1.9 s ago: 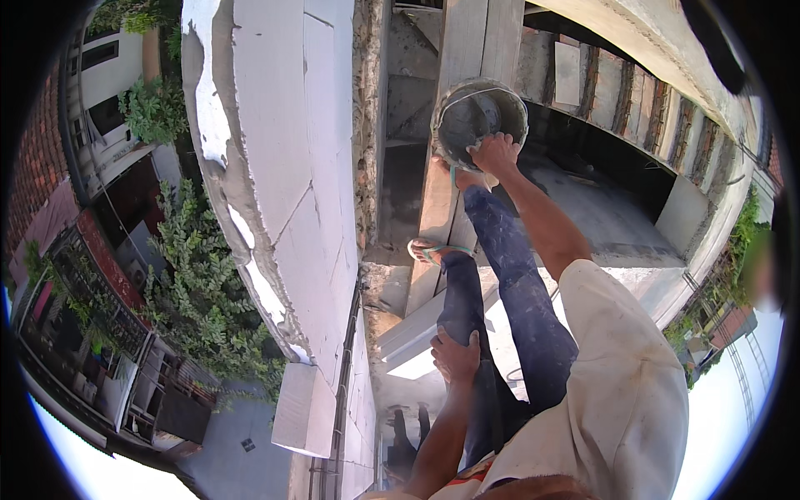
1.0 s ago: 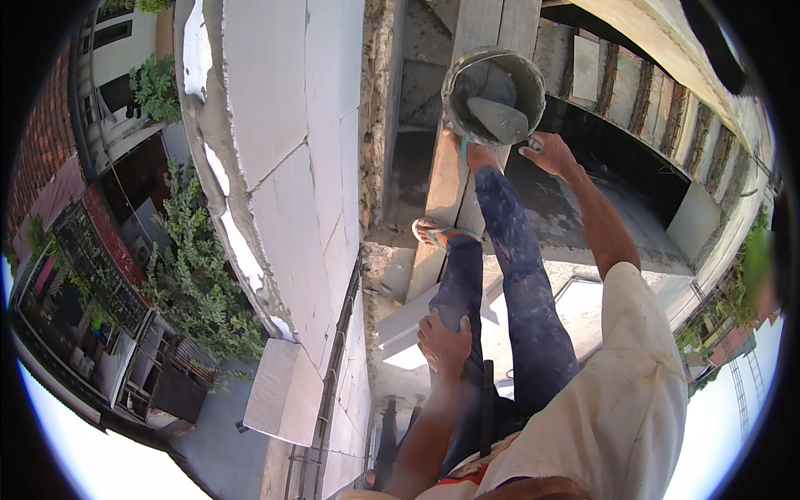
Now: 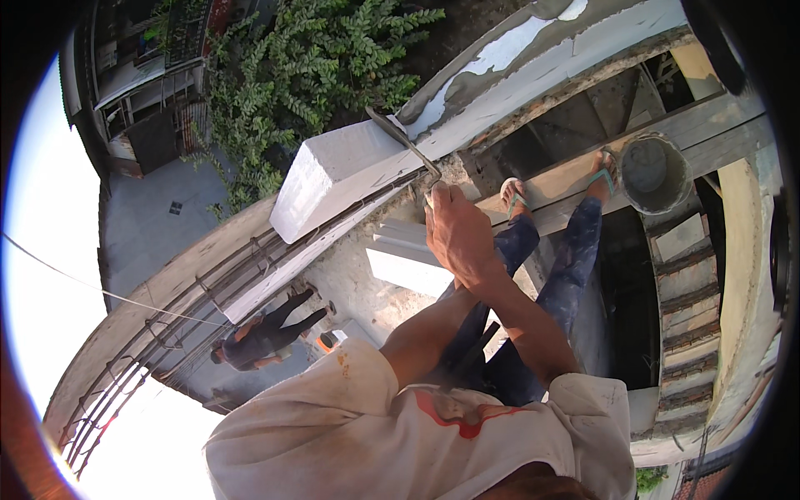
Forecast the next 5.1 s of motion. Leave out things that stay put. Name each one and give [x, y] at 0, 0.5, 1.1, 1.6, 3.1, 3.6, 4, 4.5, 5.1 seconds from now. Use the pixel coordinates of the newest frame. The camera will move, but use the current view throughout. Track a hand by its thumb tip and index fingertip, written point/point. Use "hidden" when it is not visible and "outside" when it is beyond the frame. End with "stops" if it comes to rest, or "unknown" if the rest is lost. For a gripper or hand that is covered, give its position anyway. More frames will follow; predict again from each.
mortar trowel with wooden handle: [406, 144] [361, 186] [553, 204] [633, 199] stops
long white concrete block: [410, 265] [410, 265] [410, 265] [410, 265] [425, 262] [413, 266] [434, 261] [457, 287] [512, 28]
left hand: [504, 264]/[490, 242] [499, 267]/[486, 246] [497, 266]/[485, 246] [496, 261]/[488, 234] [471, 269]/[480, 280] [457, 260]/[434, 280] [438, 270]/[426, 252] [466, 283]/[450, 246] [500, 88]/[455, 22]
right hand: [429, 212]/[442, 199] [385, 243]/[393, 217] [530, 255]/[541, 243] [628, 209]/[626, 209] [455, 257]/[462, 239] [468, 238]/[441, 215] [475, 238]/[455, 229] [682, 204]/[626, 132] unknown

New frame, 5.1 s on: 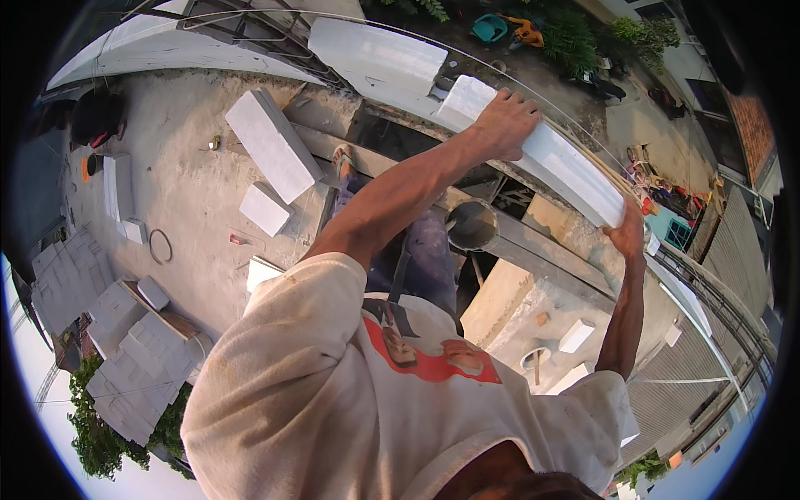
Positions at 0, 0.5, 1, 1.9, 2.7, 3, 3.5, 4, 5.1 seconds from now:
long white concrete block: [550, 150] [550, 137] [550, 140] [556, 140] [536, 137] [541, 140] [537, 131] [536, 134] [572, 137]
claw hammer with wooden handle: [634, 238] [634, 238] [634, 238] [634, 238] [626, 237] [624, 243] [587, 284] [451, 183] [511, 244]
left hand: [513, 143]/[535, 117] [505, 113]/[526, 92] [499, 109]/[524, 89] [494, 102]/[519, 88] [423, 91]/[462, 56] [419, 83]/[460, 52] [422, 90]/[452, 53] [434, 90]/[465, 59] [506, 134]/[541, 103]
right hand: [605, 230]/[621, 194] [597, 205]/[618, 166] [601, 197]/[617, 162] [595, 195]/[611, 161] [612, 228]/[614, 249] [609, 233]/[605, 240] [581, 278]/[583, 276] [459, 180]/[450, 172] [489, 252]/[509, 250]

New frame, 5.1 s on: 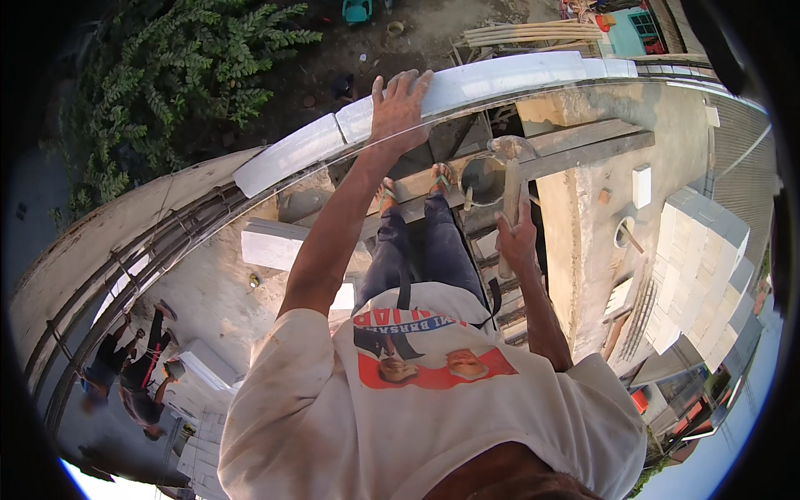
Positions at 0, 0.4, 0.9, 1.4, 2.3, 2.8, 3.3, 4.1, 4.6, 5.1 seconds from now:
claw hammer with wooden handle: [511, 190] [537, 124] [554, 111] [553, 113] [535, 111] [556, 101] [550, 107] [396, 129] [378, 137] [373, 140]
left hand: [430, 119]/[428, 72] [451, 111]/[453, 70] [449, 113]/[454, 72] [451, 111]/[454, 72] [450, 112]/[455, 70] [462, 112]/[467, 74] [466, 105]/[468, 69] [307, 152]/[306, 119] stops
right hand: [499, 212]/[515, 195] [530, 171]/[540, 152] [537, 153]/[549, 136] [542, 147]/[557, 126] [530, 151]/[544, 123] [541, 141]/[558, 116] [546, 144]/[558, 121] [425, 160]/[410, 123] [411, 162]/[378, 134] [413, 164]/[376, 140]

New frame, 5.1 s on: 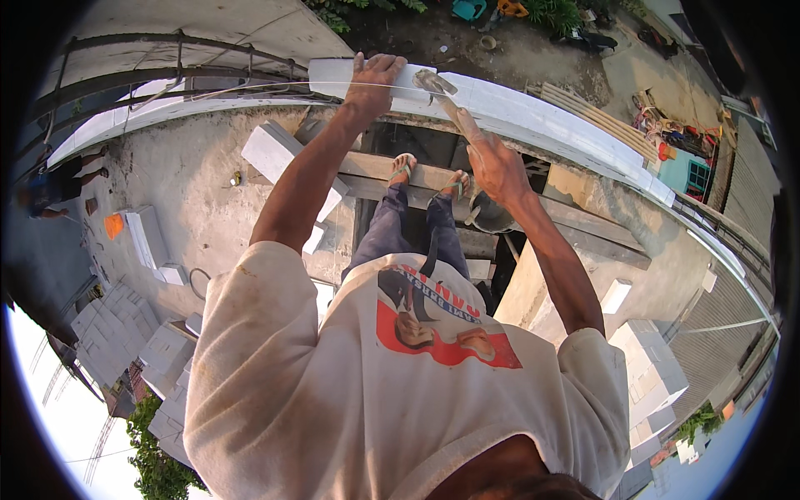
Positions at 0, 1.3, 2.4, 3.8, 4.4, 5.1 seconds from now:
mortar trowel with wooden handle: [475, 214] [475, 214] [475, 214] [482, 218] [474, 204] [463, 189]
claw hammer with wooden handle: [455, 111] [563, 208] [611, 151] [625, 156] stops
left hand: [384, 88]/[402, 59] [394, 177]/[409, 139] [406, 256]/[400, 231] [376, 203]/[376, 175] [376, 199]/[379, 171] [366, 206]/[360, 188]
right hand: [473, 152]/[463, 112] [553, 234]/[567, 229] [626, 171]/[629, 152] [475, 227]/[478, 229] [468, 212]/[469, 217] [460, 222]/[470, 222]

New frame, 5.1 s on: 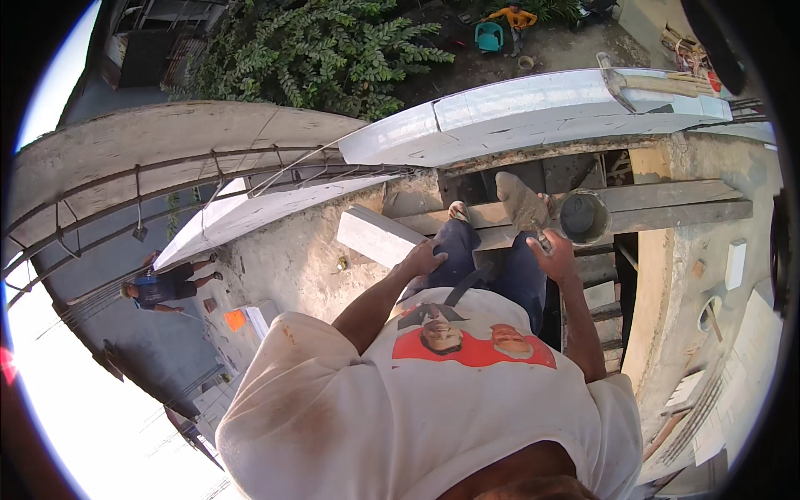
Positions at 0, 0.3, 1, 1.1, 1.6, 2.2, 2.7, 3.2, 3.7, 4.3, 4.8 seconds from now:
mortar trowel with wooden handle: [522, 206] [418, 158] [401, 154] [397, 164] [386, 157] [380, 176] [373, 173] [401, 160] [525, 230] [572, 229] [567, 227]
left hand: [445, 256]/[437, 242] [425, 256]/[424, 253] [409, 267]/[406, 261] [409, 264]/[407, 260] [404, 264]/[404, 261] [404, 251]/[404, 252] [407, 252]/[408, 250] [404, 267]/[401, 267] [419, 258]/[416, 257] [439, 267]/[419, 228] [440, 263]/[424, 224]
right hand: [530, 240]/[542, 236] [451, 194]/[454, 177] [415, 190]/[426, 183] [407, 191]/[419, 199] [392, 186]/[409, 178] [387, 196]/[400, 206] [376, 198]/[394, 200] [403, 191]/[417, 192] [519, 244]/[528, 248] [574, 234]/[576, 237] [564, 244]/[567, 248]

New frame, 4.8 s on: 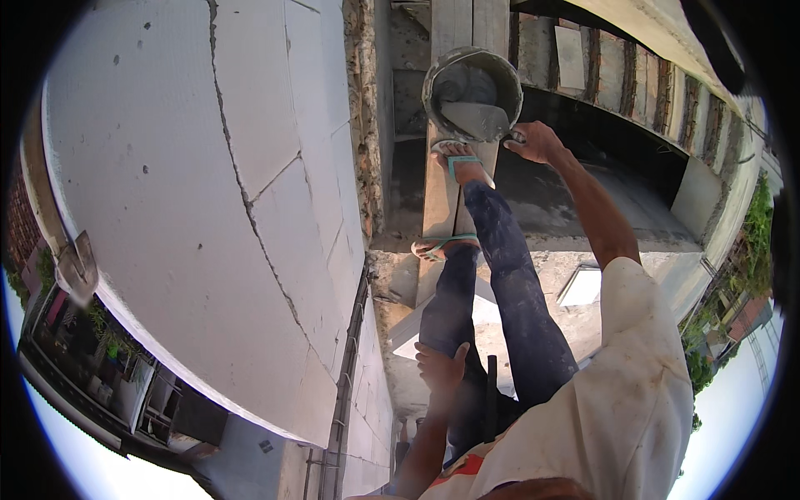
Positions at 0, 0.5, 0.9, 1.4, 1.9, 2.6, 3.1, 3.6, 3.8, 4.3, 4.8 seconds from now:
mortar trowel with wooden handle: [481, 122] [366, 362] [290, 410] [313, 424] [317, 432] [377, 385] [496, 109] [476, 120] [483, 124] [359, 332] [248, 375]
left hand: [466, 347]/[414, 345] [453, 364]/[432, 352] [440, 375]/[432, 363] [446, 375]/[441, 365] [435, 372]/[434, 363] [431, 388]/[440, 374] [475, 346]/[425, 348] [469, 344]/[420, 347] [466, 341]/[417, 344] [448, 359]/[435, 351] [434, 378]/[435, 371]
right hand: [508, 145]/[514, 136] [441, 379]/[425, 357] [311, 400]/[290, 405] [349, 433]/[350, 418] [339, 446]/[359, 423] [414, 393]/[410, 368] [514, 128]/[518, 124] [499, 138]/[502, 129] [513, 142]/[515, 131] [437, 352]/[421, 317] [282, 374]/[250, 369]

